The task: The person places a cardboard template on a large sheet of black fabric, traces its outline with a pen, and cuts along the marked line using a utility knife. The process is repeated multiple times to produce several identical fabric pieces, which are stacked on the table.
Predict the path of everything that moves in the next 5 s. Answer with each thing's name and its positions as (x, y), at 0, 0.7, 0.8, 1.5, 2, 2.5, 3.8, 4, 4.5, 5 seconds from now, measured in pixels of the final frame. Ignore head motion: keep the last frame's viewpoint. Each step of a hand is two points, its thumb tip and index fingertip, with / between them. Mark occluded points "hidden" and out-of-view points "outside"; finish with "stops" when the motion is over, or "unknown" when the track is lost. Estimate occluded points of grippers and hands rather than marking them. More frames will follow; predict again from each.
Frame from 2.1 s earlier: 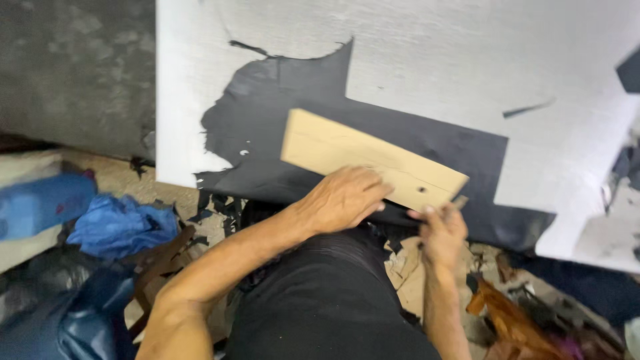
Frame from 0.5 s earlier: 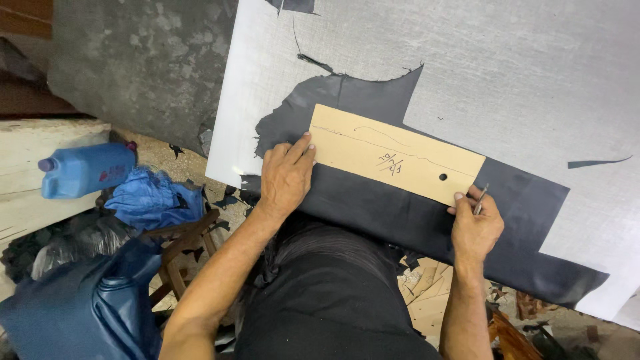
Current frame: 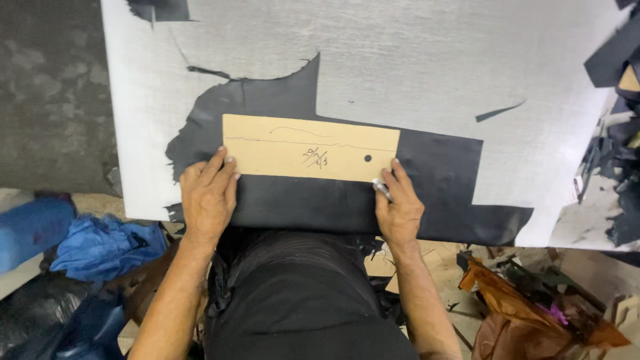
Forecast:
large cardboard template with handwriting: (311, 148) (342, 150) (345, 153) (403, 170) (403, 170) (403, 170) (347, 146) (369, 146) (350, 154) (335, 148)
metal utility knife: (383, 190) (382, 182) (380, 182) (528, 263) (512, 253) (420, 193) (425, 127) (458, 133) (430, 155) (417, 203)
left hand: (235, 175)/(231, 160) (237, 168)/(234, 155) (234, 170)/(232, 157) (286, 201)/(288, 195) (330, 214)/(336, 207) (317, 211)/(323, 200) (332, 194)/(329, 155) (339, 193)/(334, 154) (395, 178)/(415, 145) (373, 157)/(393, 148)
right hand: (383, 182)/(388, 168) (380, 177)/(385, 164) (379, 178)/(384, 165) (530, 263)/(523, 264) (518, 235)/(506, 240) (423, 211)/(434, 186) (418, 139)/(400, 118) (465, 143)/(458, 128) (427, 163)/(432, 149) (415, 207)/(420, 197)

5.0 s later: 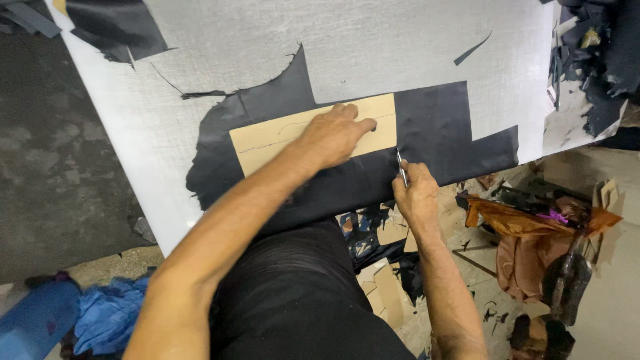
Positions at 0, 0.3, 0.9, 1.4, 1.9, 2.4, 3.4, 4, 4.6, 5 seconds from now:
large cardboard template with handwriting: (314, 135) (325, 141) (336, 130) (329, 128) (312, 131) (185, 26) (128, 26) stops
metal utility knife: (402, 170) (369, 174) (281, 177) (310, 173) (425, 138) (383, 95) (442, 39) (456, 71) outside outside
large black fabric sheet: (350, 180) (350, 180) (350, 180) (350, 180) (350, 180) (350, 180) (364, 184) (367, 161) stops
black rectangular fabric piece: hidden hidden hidden hidden hidden (329, 118) (374, 84) (437, 63) (403, 31) (361, 9)
left hand: (352, 135)/(369, 123) (300, 122)/(296, 116) (304, 117)/(309, 118) (282, 132)/(318, 114) (272, 144)/(309, 112) (250, 91)/(219, 48) (304, 75)/(284, 73) (236, 75)/(188, 32) (326, 57)/(324, 51) (299, 10)/outside
right hand: (401, 174)/(404, 163) (358, 186)/(360, 171) (266, 183)/(267, 172) (295, 195)/(271, 172) (430, 150)/(413, 136) (399, 100)/(405, 88) (443, 39)/(446, 27) (477, 60)/(476, 54) outside outside

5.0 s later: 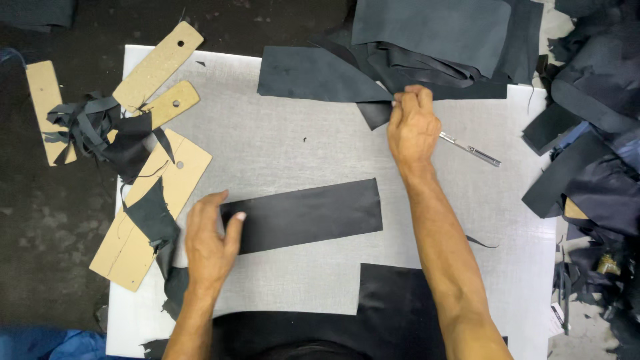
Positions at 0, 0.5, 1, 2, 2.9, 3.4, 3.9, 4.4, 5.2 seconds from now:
dark gray rectangular fabric piece: (322, 76) (361, 141) (298, 207) (318, 207) stops
stack of large dark fabric pieces: (430, 38) (430, 38) (430, 38) outside outside outside outside outside (308, 53)
left hand: (243, 214)/(224, 191) (272, 157)/(281, 152) (242, 254)/(245, 237) (373, 119)/(378, 105) (476, 49)/(505, 5) (492, 8)/(491, 1) (486, 89)/(485, 44) outside (240, 72)/(258, 47)
right hand: (394, 104)/(397, 99) (440, 159)/(436, 156) (370, 233)/(364, 221) (509, 8)/(514, 33) (535, 59)/(550, 40) (527, 56)/(545, 40) (505, 45)/(542, 18) (518, 48)/(553, 27) (479, 57)/(515, 50)

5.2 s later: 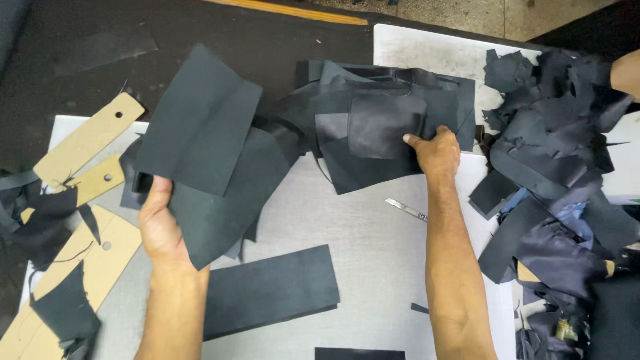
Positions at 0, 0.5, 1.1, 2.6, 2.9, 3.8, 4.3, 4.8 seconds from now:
large cardboard template with handwriting: (78, 280) (78, 280) (78, 280) (78, 280) (78, 280) (78, 280) (78, 301) (51, 286)
dark gray rectangular fabric piece: (255, 295) (255, 295) (255, 295) (255, 295) (255, 295) (344, 171) (287, 154) (287, 154)
stack of large dark fabric pieces: (210, 160) (219, 177) (223, 185) (368, 115) (365, 111) stops
bunch of small black fabric pieces: (385, 125) (295, 119) (394, 109) hidden hidden hidden hidden hidden
left hand: (153, 173)/(174, 148) (189, 196)/(190, 185) (198, 200)/(190, 185) (375, 152)/(371, 110) (223, 214)/(224, 204) (256, 181)/(237, 152) (107, 296)/(97, 276) outside
right hand: (405, 139)/(436, 132) (320, 136)/(321, 115) (434, 128)/(486, 99) (431, 236)/(437, 234) (429, 230)/(433, 226) (434, 187)/(439, 174) (382, 312)/(383, 301) outside

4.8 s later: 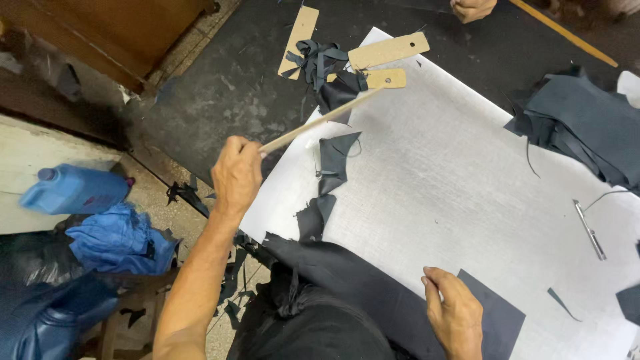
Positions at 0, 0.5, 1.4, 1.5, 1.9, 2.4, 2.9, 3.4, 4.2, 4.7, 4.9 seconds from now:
large cardboard template with handwriting: (318, 121) (435, 243) outside outside outside outside outside hidden hidden hidden hidden
large black fabric sheet: (400, 305) (400, 305) (400, 305) (400, 305) (400, 305) (400, 305) (400, 305) (400, 305) (374, 306) (309, 249) (323, 232)
left hand: (264, 155)/(258, 149) (351, 278)/(361, 259) (356, 274)/(368, 267) (365, 299)/(387, 287) (364, 325)/(389, 310) (360, 322)/(382, 305) (363, 322)/(383, 307) (354, 256)/(364, 248) (311, 222)/(301, 213) (230, 103)/(215, 104) (257, 105)/(233, 88)
right hand: (427, 280)/(429, 271) (394, 298)/(411, 284) outside outside outside outside outside outside (457, 300)/(463, 301) (431, 220)/(438, 212) (360, 230)/(380, 209)

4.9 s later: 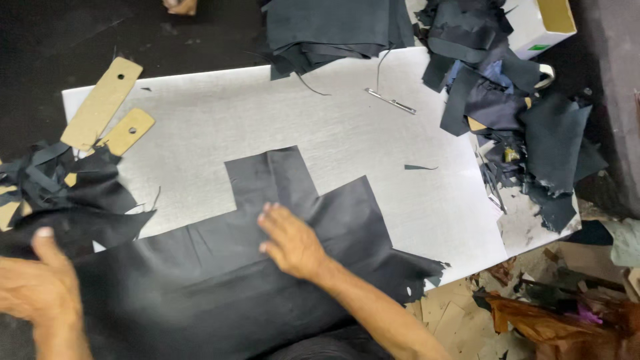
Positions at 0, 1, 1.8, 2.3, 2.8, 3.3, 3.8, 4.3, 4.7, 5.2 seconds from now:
large black fabric sheet: (240, 275) (273, 260) stops
black fabric strip: (458, 102) (400, 177) (384, 148) (383, 144) (375, 139) (393, 163) (404, 171) (396, 178) (411, 161) (417, 181)
black fabric strip: (437, 72) (437, 72) (447, 102) (407, 187) (389, 158) hidden hidden hidden hidden (443, 183)
ragged glossy black fabric scrap: (495, 105) (495, 105) (495, 105) (495, 105) (495, 105) (495, 105) (495, 105) (500, 144) (478, 162) (495, 182)
left hand: (54, 244)/(5, 255) (399, 181)/(397, 159) (356, 169)/(360, 147) (388, 197)/(381, 188) (357, 148)/(358, 134) (359, 175)/(356, 180) (386, 184)/(373, 175) (387, 193)/(373, 189) (409, 176)/(399, 165) (451, 206)/(446, 202)
right hand: (262, 248)/(261, 217) (439, 171)/(431, 158) (442, 130)/(443, 126) (433, 171)/(431, 166) (400, 135)/(406, 135) (444, 161)/(441, 155) (457, 171)/(458, 161) (471, 181)/(467, 170) (488, 184)/(484, 166) (502, 205)/(500, 188)

